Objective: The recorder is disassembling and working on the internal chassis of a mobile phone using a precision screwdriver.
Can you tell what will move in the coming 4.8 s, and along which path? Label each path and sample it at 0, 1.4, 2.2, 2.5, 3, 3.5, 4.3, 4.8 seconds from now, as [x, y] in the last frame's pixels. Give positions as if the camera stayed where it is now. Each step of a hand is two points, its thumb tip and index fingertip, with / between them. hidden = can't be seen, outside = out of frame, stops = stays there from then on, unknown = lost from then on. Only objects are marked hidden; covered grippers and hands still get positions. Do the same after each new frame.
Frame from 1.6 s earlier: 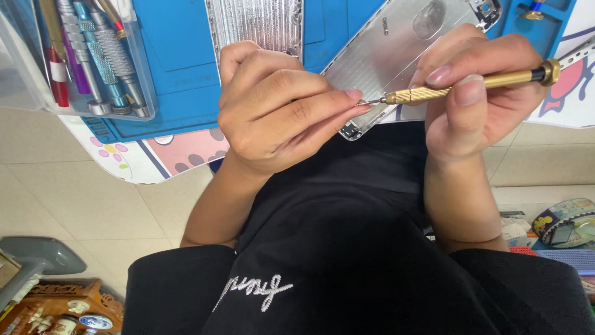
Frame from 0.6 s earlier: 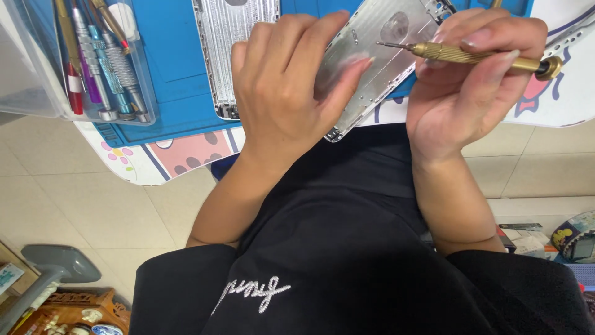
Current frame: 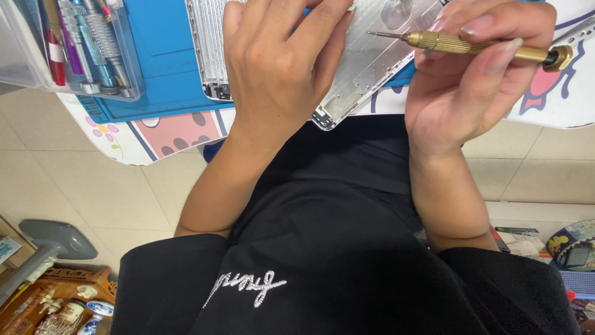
gold precision screwdriver: [470, 47] [488, 35] [480, 35] [458, 26] [454, 19] [448, 20] [429, 6] outside
tiny metal bracket: [351, 8] [351, 31] [352, 55] [358, 78] [358, 82] [346, 69] [337, 42] hidden
left hand: [343, 18]/outside [350, 33]/[334, 28] [347, 57]/[330, 45] [360, 87]/[335, 68] [348, 79]/[332, 72] [330, 78]/[323, 75] [323, 57]/[315, 49] [361, 119]/outside
right hand: [501, 54]/[476, 31] [523, 47]/[500, 22] [466, 57]/[452, 28] [368, 72]/[422, 71] [370, 65]/[429, 72] [357, 58]/[408, 71] [343, 33]/[389, 57] [433, 14]/[495, 35]

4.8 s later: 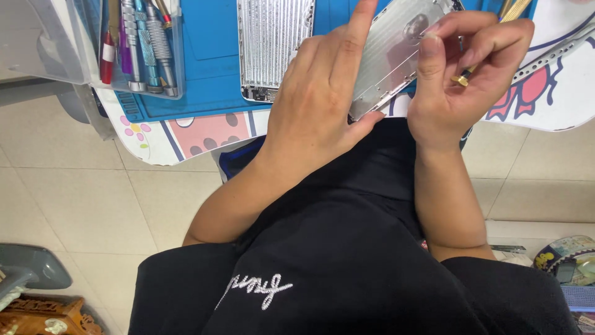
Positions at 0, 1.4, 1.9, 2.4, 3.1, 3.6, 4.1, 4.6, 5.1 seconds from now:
gold precision screwdriver: [504, 20] [404, 108] [374, 121] [369, 127] [372, 130] [447, 121] [409, 201] stops
empty silver phone back housing: [390, 51] [352, 163] [356, 171] [357, 171] [357, 172] [358, 169] [366, 176] [373, 179] [374, 179]
left hand: [372, 117]/[360, 8] [317, 138]/[350, 116] [333, 159]/[361, 121] [335, 158]/[360, 121] [340, 155]/[362, 121] [324, 142]/[358, 122] [323, 151]/[355, 131] [324, 159]/[352, 136] [325, 163]/[351, 138]
right hand: [427, 38]/[471, 53] [351, 142]/[387, 159] [349, 161]/[366, 169] [341, 161]/[359, 172] [347, 164]/[357, 169] [381, 168]/[402, 157] [398, 226]/[395, 188] [388, 205]/[389, 191] [386, 201]/[383, 191]

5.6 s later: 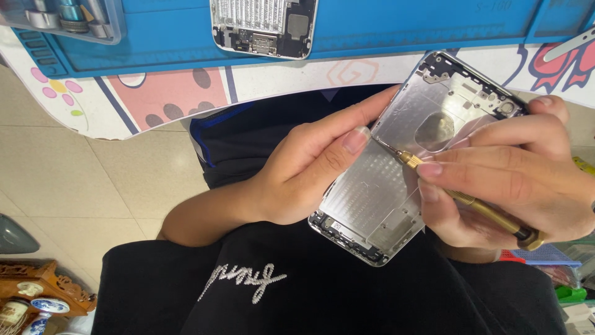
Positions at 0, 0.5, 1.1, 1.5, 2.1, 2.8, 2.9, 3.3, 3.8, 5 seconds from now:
gold precision screwdriver: [456, 194] [452, 189] [452, 190] [455, 189] [446, 177] [453, 169] [462, 175] [456, 175] [573, 186] outside
empty silver phone back housing: [414, 158] [412, 158] [413, 156] [416, 156] [412, 144] [404, 143] [406, 149] [408, 143] [400, 144] outside
left hand: [357, 139]/[390, 101] [354, 139]/[387, 102] [357, 137]/[388, 97] [364, 137]/[392, 98] [361, 142]/[386, 80] [363, 131]/[388, 72] [363, 136]/[394, 73] [363, 133]/[392, 68] [321, 101]/[378, 77] outside
right hand: [427, 185]/[428, 175] [422, 178]/[423, 167] [429, 181]/[424, 163] [428, 181]/[429, 161] [426, 183]/[439, 160] [425, 174]/[445, 151] [428, 188]/[465, 158] [418, 166]/[432, 149] [535, 236]/[586, 163] outside

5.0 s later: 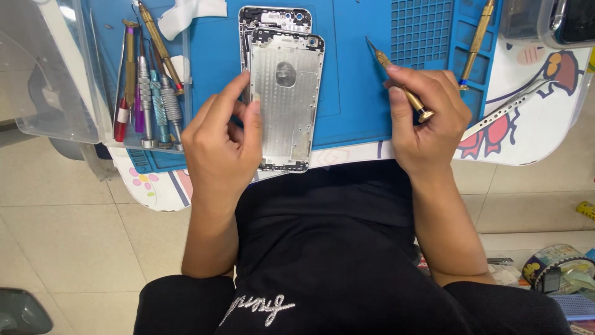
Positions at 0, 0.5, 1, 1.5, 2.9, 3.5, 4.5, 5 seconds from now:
gold precision screwdriver: [400, 82] [405, 87] [373, 129] [367, 135] [373, 129] [372, 128] [384, 117] [390, 111]
empty silver phone back housing: [284, 100] [289, 99] [291, 109] [291, 109] [291, 109] [291, 109] [292, 109] [301, 112]
left hand: [257, 101]/[246, 72] [267, 105]/[252, 79] [318, 164]/[300, 143] [319, 161]/[307, 150] [320, 158]/[307, 149] [320, 158]/[309, 148] [329, 153]/[253, 82] [319, 150]/[247, 92]
right hand: [391, 82]/[392, 74] [399, 88]/[400, 74] [389, 120]/[371, 129] [380, 125]/[365, 131] [384, 120]/[369, 123] [382, 119]/[368, 124] [400, 114]/[386, 108] [402, 111]/[392, 107]

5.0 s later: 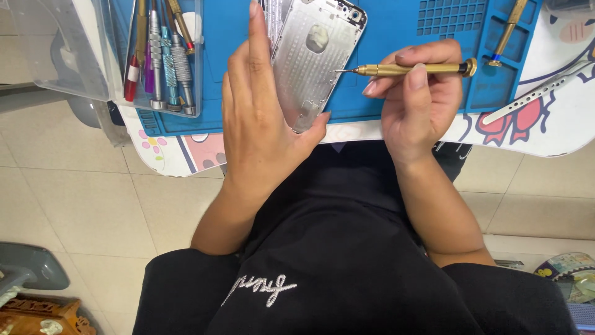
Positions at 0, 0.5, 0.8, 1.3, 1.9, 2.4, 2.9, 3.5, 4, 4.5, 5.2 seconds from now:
gold precision screwdriver: [404, 70] [443, 181] [445, 232] [400, 247] [386, 231] [381, 224] [380, 222] [379, 215] [376, 207] [372, 207] [371, 207]
empty silver phone back housing: [309, 65] [352, 122] [362, 163] [348, 174] [367, 198] [367, 194] [366, 194] [368, 188] [363, 181] stops
left hand: [326, 113]/[250, 27] [350, 187]/[332, 64] [311, 148]/[356, 125] [292, 151]/[368, 151] [308, 176]/[360, 170] [311, 177]/[362, 175] [314, 179]/[363, 180] [315, 163]/[364, 173] [313, 154]/[371, 157] [308, 152]/[360, 155] [308, 153]/[366, 155]
right hand: [418, 69]/[407, 66] [449, 189]/[465, 171] [459, 236]/[457, 226] [377, 244]/[387, 227] [377, 241]/[370, 222] [368, 232]/[369, 218] [366, 231]/[369, 216] [359, 211]/[371, 200] [352, 208]/[371, 199] [347, 207]/[364, 198] [345, 207]/[363, 193]

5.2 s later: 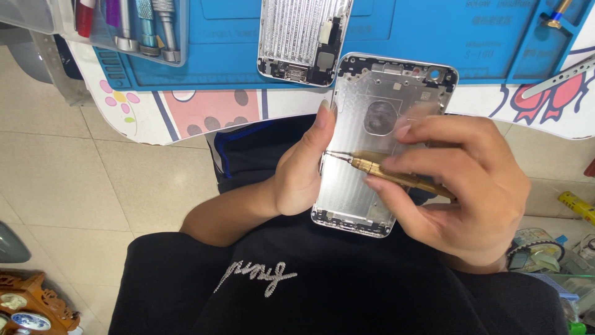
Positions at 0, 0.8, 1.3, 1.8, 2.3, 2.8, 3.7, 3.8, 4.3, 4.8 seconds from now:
gold precision screwdriver: [402, 177] [405, 171] [407, 168] [464, 162] [430, 164] [541, 100] [549, 74] [559, 80] outside outside
empty silver phone back housing: [379, 145] [382, 141] [385, 140] [393, 139] [402, 125] [523, 57] outside outside stops
left hand: [321, 109]/[391, 116] [322, 106]/[386, 113] [325, 104]/[391, 115] [330, 95]/[412, 109] [379, 103]/[402, 57] [402, 110]/[424, 76] [411, 127]/[428, 49] [406, 126]/[429, 55] [288, 65]/[280, 18] [289, 77]/[282, 26]
right hand: [366, 177]/[393, 160] [375, 171]/[396, 161] [375, 170]/[397, 158] [425, 166]/[457, 140] [402, 168]/[427, 170] [503, 94]/[522, 110] [532, 60]/[558, 72] [537, 61]/[558, 82] outside outside

